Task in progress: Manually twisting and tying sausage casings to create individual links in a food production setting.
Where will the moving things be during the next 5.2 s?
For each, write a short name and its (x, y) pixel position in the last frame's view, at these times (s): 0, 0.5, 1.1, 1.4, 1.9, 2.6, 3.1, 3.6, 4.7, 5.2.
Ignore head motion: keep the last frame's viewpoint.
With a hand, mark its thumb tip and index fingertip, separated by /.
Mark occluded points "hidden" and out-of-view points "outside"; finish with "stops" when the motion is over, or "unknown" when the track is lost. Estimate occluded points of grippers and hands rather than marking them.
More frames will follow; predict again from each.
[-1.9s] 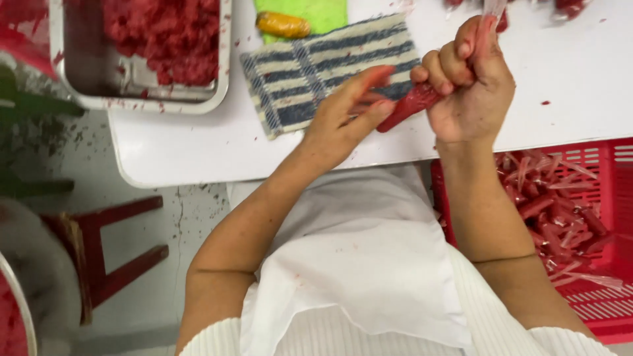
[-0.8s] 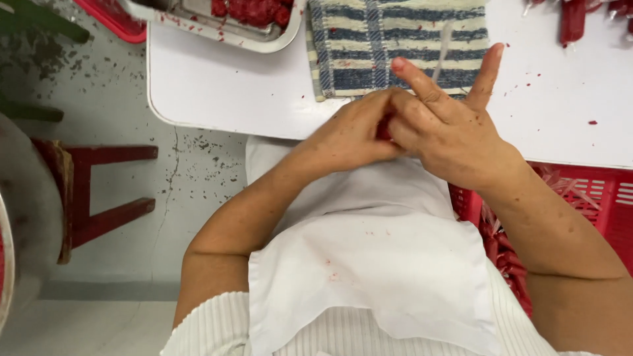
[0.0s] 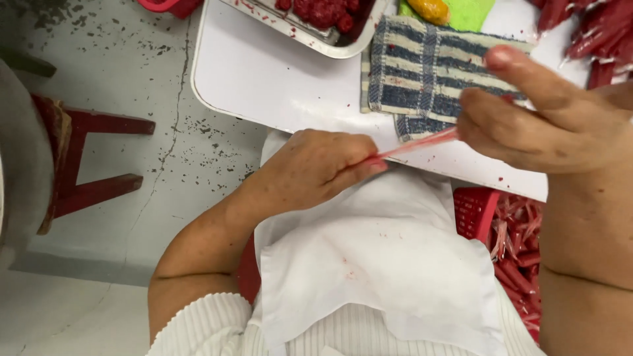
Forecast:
red sausage in clear casing: (368, 161) (341, 165) (455, 127) (506, 131) (467, 114) (483, 80) (477, 122) (489, 106) (511, 236) hidden
left hand: (380, 166)/(349, 173) (367, 125)/(354, 151) (512, 48)/(522, 46) (514, 123)/(529, 138) (424, 159)/(423, 169) (491, 121)/(484, 136) (488, 123)/(479, 129) (467, 151)/(485, 124) (540, 225)/(533, 230) (489, 141)/(495, 132)
right hand: (472, 112)/(470, 119) (401, 105)/(365, 69) (479, 116)/(471, 132) (492, 129)/(482, 145) (428, 150)/(419, 138) (495, 97)/(499, 100) (484, 115)/(474, 127) (500, 105)/(504, 99) (502, 236)/(492, 226) outside

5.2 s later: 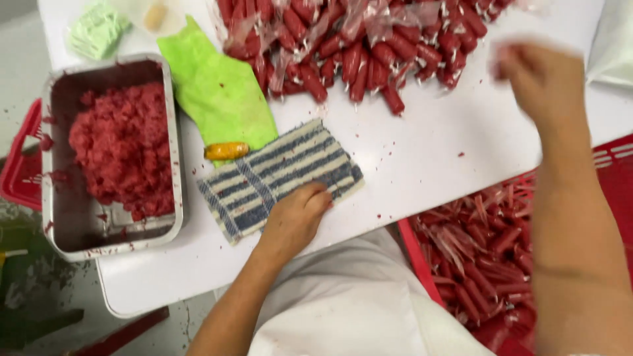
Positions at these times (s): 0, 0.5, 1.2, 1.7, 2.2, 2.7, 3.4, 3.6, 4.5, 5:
red sausage in clear casing: hidden hidden (293, 211) (291, 220) (263, 248) (221, 284) (197, 286) (242, 236) (325, 174) (327, 147)
small yellow pricking tool: (226, 151) (226, 151) (226, 151) (226, 151) (226, 151) (226, 151) (226, 151) (226, 151) (268, 167) (293, 177)
left hand: (326, 205)/(326, 196) (304, 208)/(304, 201) (305, 215)/(291, 176) (294, 222)/(293, 225) (266, 254)/(264, 258) (220, 291)/(212, 299) (215, 267)/(213, 223) (209, 277)/(175, 227) unknown

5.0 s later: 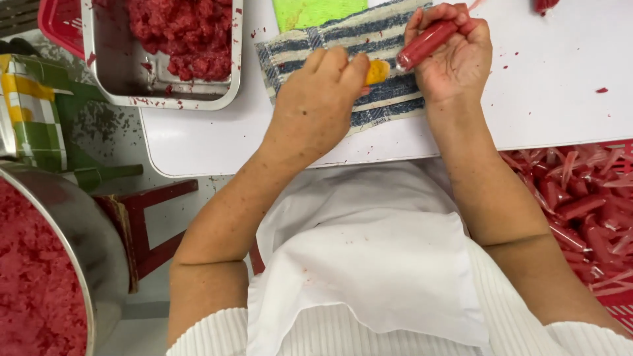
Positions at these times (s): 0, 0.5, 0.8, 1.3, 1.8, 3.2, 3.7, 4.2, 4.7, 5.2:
red sausage in clear casing: (427, 43) (424, 41) (385, 91) (367, 168) (362, 67) (379, 83) hidden hidden hidden hidden
red sausage in clear casing: hidden hidden hidden hidden hidden hidden hidden outside (417, 61) (364, 101)
small yellow pricking tool: (374, 72) (355, 47) outside stops
left hand: (364, 81)/(361, 58) (353, 85)/(346, 15) (368, 127)/(372, 140) (358, 142)/(365, 153) (367, 98)/(368, 115) (394, 76)/(397, 84) (453, 145)/(474, 111) (405, 90)/(409, 70) (425, 63)/(436, 38) (371, 114)/(373, 85)
right hand: (456, 18)/(462, 15) (462, 9)/(458, 18) (359, 127)/(358, 125) (393, 153)/(392, 149) (376, 85)/(373, 89) (386, 79)/(383, 77) outside outside (403, 78)/(396, 61) (434, 77)/outside

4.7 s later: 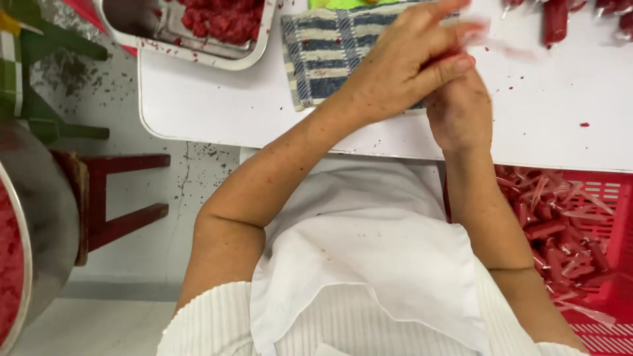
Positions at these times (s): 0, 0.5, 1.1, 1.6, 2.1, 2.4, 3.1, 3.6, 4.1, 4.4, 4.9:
red sausage in clear casing: (450, 54) (389, 86) (381, 102) (382, 109) (382, 109) (385, 109) (379, 102) (291, 181) (212, 203) (241, 156) (349, 103)
small yellow pricking tool: outside outside outside (358, 73) (340, 106) (344, 112) (300, 30) stops
left hand: (461, 56)/(471, 36) (395, 99)/(401, 71) (372, 71)/(369, 37) (340, 73)/(342, 58) (308, 107)/(323, 108) (306, 118)/(325, 112) (398, 132)/(396, 77) (297, 162)/(324, 148) (220, 202)/(219, 210) (247, 110)/(265, 132) (357, 84)/(371, 61)
right hand: (432, 70)/(429, 52) (475, 66)/outside (428, 103)/(424, 111) (431, 111)/(427, 118) (430, 108)/(429, 119) (428, 107)/(432, 119) (399, 95)/(398, 99) (325, 105)/(323, 100) outside (253, 28)/outside (355, 76)/(340, 86)

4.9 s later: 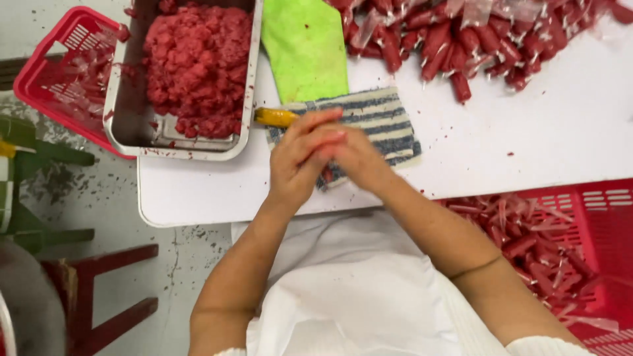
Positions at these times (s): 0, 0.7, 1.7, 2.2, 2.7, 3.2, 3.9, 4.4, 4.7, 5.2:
red sausage in clear casing: (327, 166) (365, 153) (337, 169) (345, 140) (360, 157) (356, 150) (419, 211) hidden hidden hidden
left hand: (331, 153)/(338, 135) (316, 129)/(308, 108) (355, 164)/(361, 167) (356, 155)/(354, 169) (380, 181)/(361, 150) (359, 173)/(344, 146) (409, 181)/(412, 182) (401, 201)/(408, 189) (383, 182)/(387, 177) (402, 138)/(398, 105)
right hand: (328, 145)/(318, 154) (372, 147)/(366, 158) (363, 148)/(361, 144) (370, 154)/(363, 159) (369, 158)/(362, 158) (356, 145)/(370, 128) (418, 216)/(414, 214) (609, 18)/(597, 43) unknown

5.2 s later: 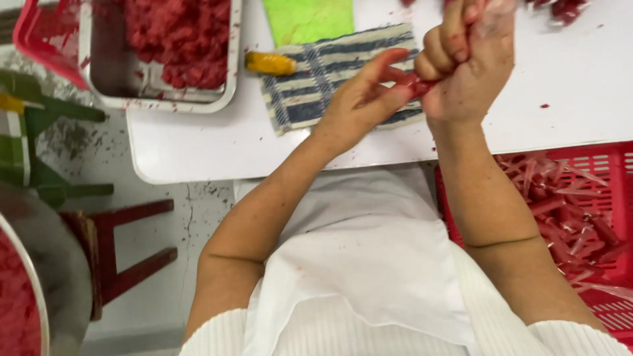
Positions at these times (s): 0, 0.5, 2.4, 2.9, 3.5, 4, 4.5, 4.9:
red sausage in clear casing: (419, 87) (372, 103) (215, 213) (297, 117) (348, 119) (345, 140) (333, 86) (343, 114)
left hand: (401, 89)/(401, 49) (390, 116)/(378, 71) (206, 218)/(237, 210) (295, 145)/(264, 77) (316, 129)/(329, 122) (333, 152)/(330, 154) (356, 111)/(358, 128) (339, 98)/(342, 111)
right hand: outside/(473, 19) (460, 29)/(414, 26) outside (304, 119)/(309, 123) (367, 103)/(362, 119) (354, 162)/(349, 167) (352, 92)/(351, 94) (355, 106)/(349, 113)

